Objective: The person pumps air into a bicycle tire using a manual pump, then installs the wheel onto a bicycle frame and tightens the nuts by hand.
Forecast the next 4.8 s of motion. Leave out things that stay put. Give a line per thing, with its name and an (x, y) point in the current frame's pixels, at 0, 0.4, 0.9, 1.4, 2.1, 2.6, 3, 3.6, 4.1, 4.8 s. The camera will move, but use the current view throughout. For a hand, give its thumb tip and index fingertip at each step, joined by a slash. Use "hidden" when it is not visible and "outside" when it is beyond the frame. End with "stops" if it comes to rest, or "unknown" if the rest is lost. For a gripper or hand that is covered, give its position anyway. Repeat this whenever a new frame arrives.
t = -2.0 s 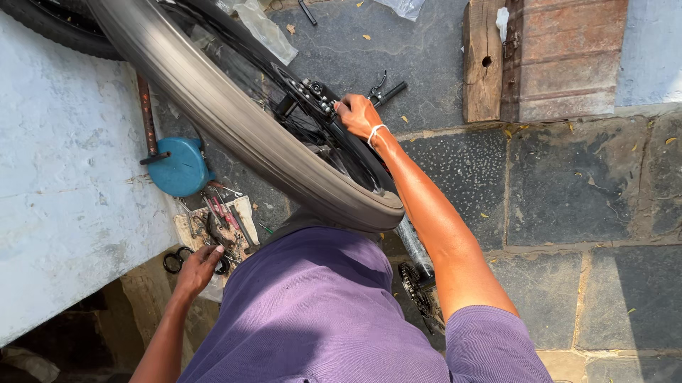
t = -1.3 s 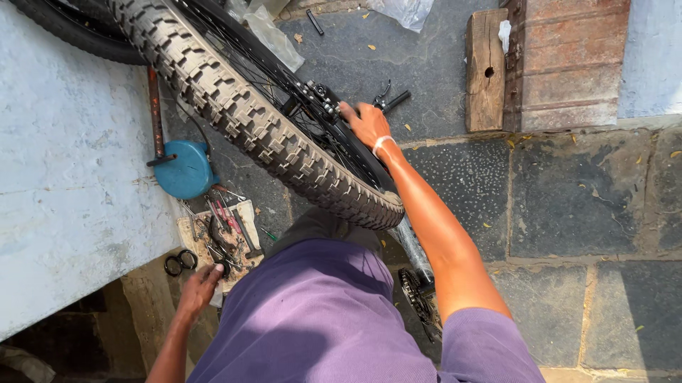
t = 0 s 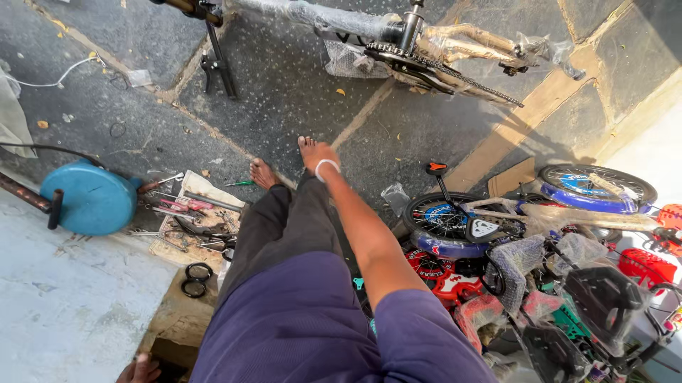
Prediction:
partly assembled bicycle with front wheel: (309, 15) (309, 15) outside outside outside outside (303, 23) stops
small metal hex key: hidden (146, 248) outside hidden hidden hidden outside hidden hidden hidden
left hand: (145, 327)/(147, 330) (123, 232)/(143, 216) outside unknown
right hand: (300, 155)/(308, 154) (155, 252)/(152, 246) (322, 19)/(335, 3) outside outside outside outside (272, 116)/(281, 124) (245, 166)/(253, 170) (475, 113)/(473, 121)

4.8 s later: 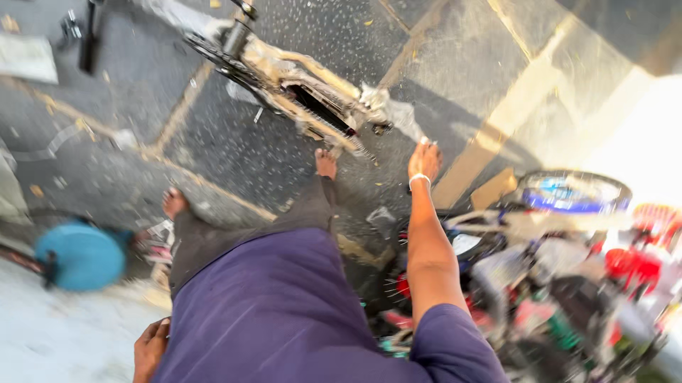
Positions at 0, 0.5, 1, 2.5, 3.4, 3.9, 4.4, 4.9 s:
partly assembled bicycle with front wheel: (202, 27) (202, 27) (202, 27) outside outside stops
rusty floor pump with hose: (19, 259) (19, 259) (19, 259) (19, 259) outside outside outside outside
left hand: (164, 321)/(169, 320) (256, 345)/(256, 347) (270, 323)/(269, 318) outside outside outside outside outside
right hand: (422, 139)/(425, 145) (414, 98)/(434, 107) (381, 43)/(391, 30) (76, 137)/(97, 125) (32, 209)/(43, 201) outside/(0, 186) outside outside

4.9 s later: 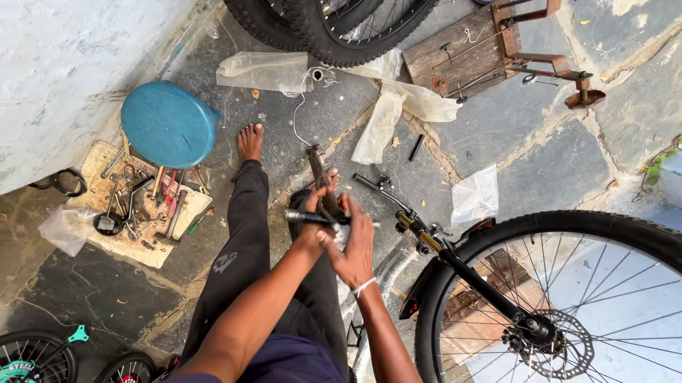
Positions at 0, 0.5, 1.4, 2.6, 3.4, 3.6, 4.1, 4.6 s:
rusty floor pump with hose: (322, 186) (334, 174) (354, 188) (370, 180) (402, 83) (404, 48) (399, 10) (373, 27)
small white cloth scrap: (340, 234) (351, 198) (325, 210) (269, 218) (320, 56) (326, 41) (349, 21) outside
left hand: (322, 195)/(330, 185) (293, 182)/(296, 181) (298, 212)/(315, 199) (292, 201)/(297, 204) (341, 40)/(332, 26) (341, 25)/(333, 7) outside outside
right hand: (321, 235)/(352, 199) (341, 214)/(360, 195) (358, 232)/(367, 227) (338, 204)/(359, 188) (336, 68)/(333, 60) (339, 44)/(338, 42) (357, 18)/outside outside

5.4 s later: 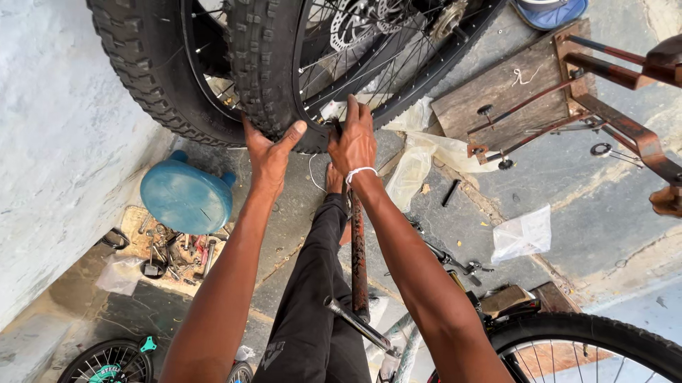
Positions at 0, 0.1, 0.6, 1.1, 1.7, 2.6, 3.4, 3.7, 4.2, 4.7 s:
rusty floor pump with hose: (359, 253) (360, 253) (361, 266) outside outside (387, 335) outside (398, 308) outside (381, 310)
small white cloth scrap: (331, 111) (332, 111) (330, 116) (333, 125) stops
left hand: (303, 129)/(262, 97) (302, 129)/(262, 97) (309, 148)/(259, 127) outside outside outside/(394, 364) outside outside/(392, 352) outside (401, 380)/(386, 342)
right hand: (338, 132)/(353, 95) (337, 129)/(351, 94) (343, 146)/(362, 125) outside outside (345, 378)/(372, 355) outside (352, 344)/(364, 330) outside (347, 358)/(368, 339)

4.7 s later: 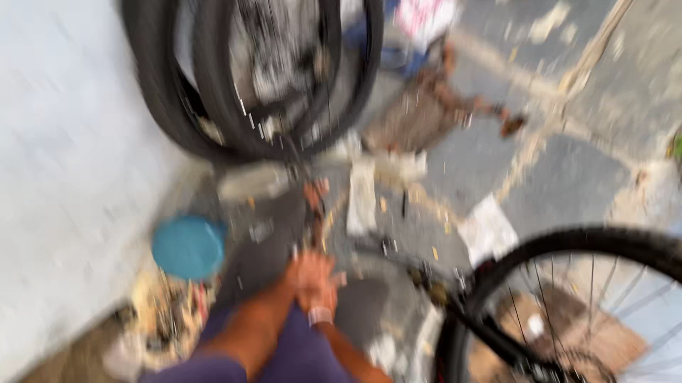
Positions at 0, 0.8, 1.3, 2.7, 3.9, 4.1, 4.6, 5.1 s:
rusty floor pump with hose: (318, 236) (316, 265) (330, 255) (346, 276) (322, 298) (322, 250) (358, 250) (323, 275)
left hand: (341, 287)/(329, 267) (354, 306)/(340, 288) (381, 242)/(357, 237) (429, 259)/(399, 231) (380, 294)/(357, 273) (346, 302)/(330, 281) (452, 222)/(409, 207) (350, 331)/(327, 317)
right hand: (299, 284)/(317, 272) (310, 320)/(333, 292) (337, 259)/(342, 248) (362, 268)/(362, 255) (325, 298)/(335, 279) (302, 304)/(319, 284) (391, 229)/(390, 224) (301, 340)/(332, 318)

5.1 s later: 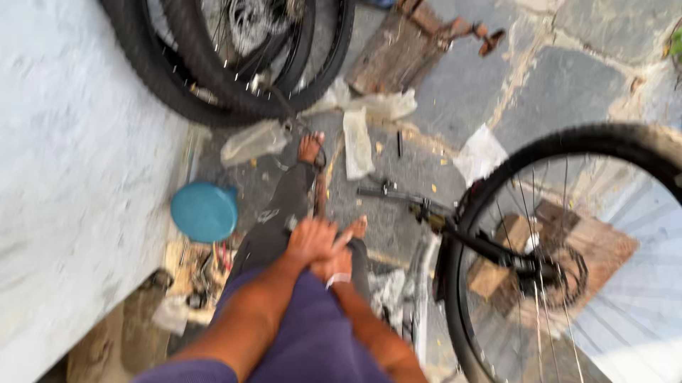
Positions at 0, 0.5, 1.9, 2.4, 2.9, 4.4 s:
rusty floor pump with hose: (321, 200) (324, 189) (360, 162) (324, 187) (336, 169) (330, 216)
left hand: (348, 241)/(329, 234) (365, 177)/(340, 177) unknown
right hand: (310, 256)/(335, 238) (321, 200)/(323, 186) (389, 136)/(390, 139) (312, 233)/(329, 216) (354, 151)/(357, 149) (335, 222)/(349, 184)

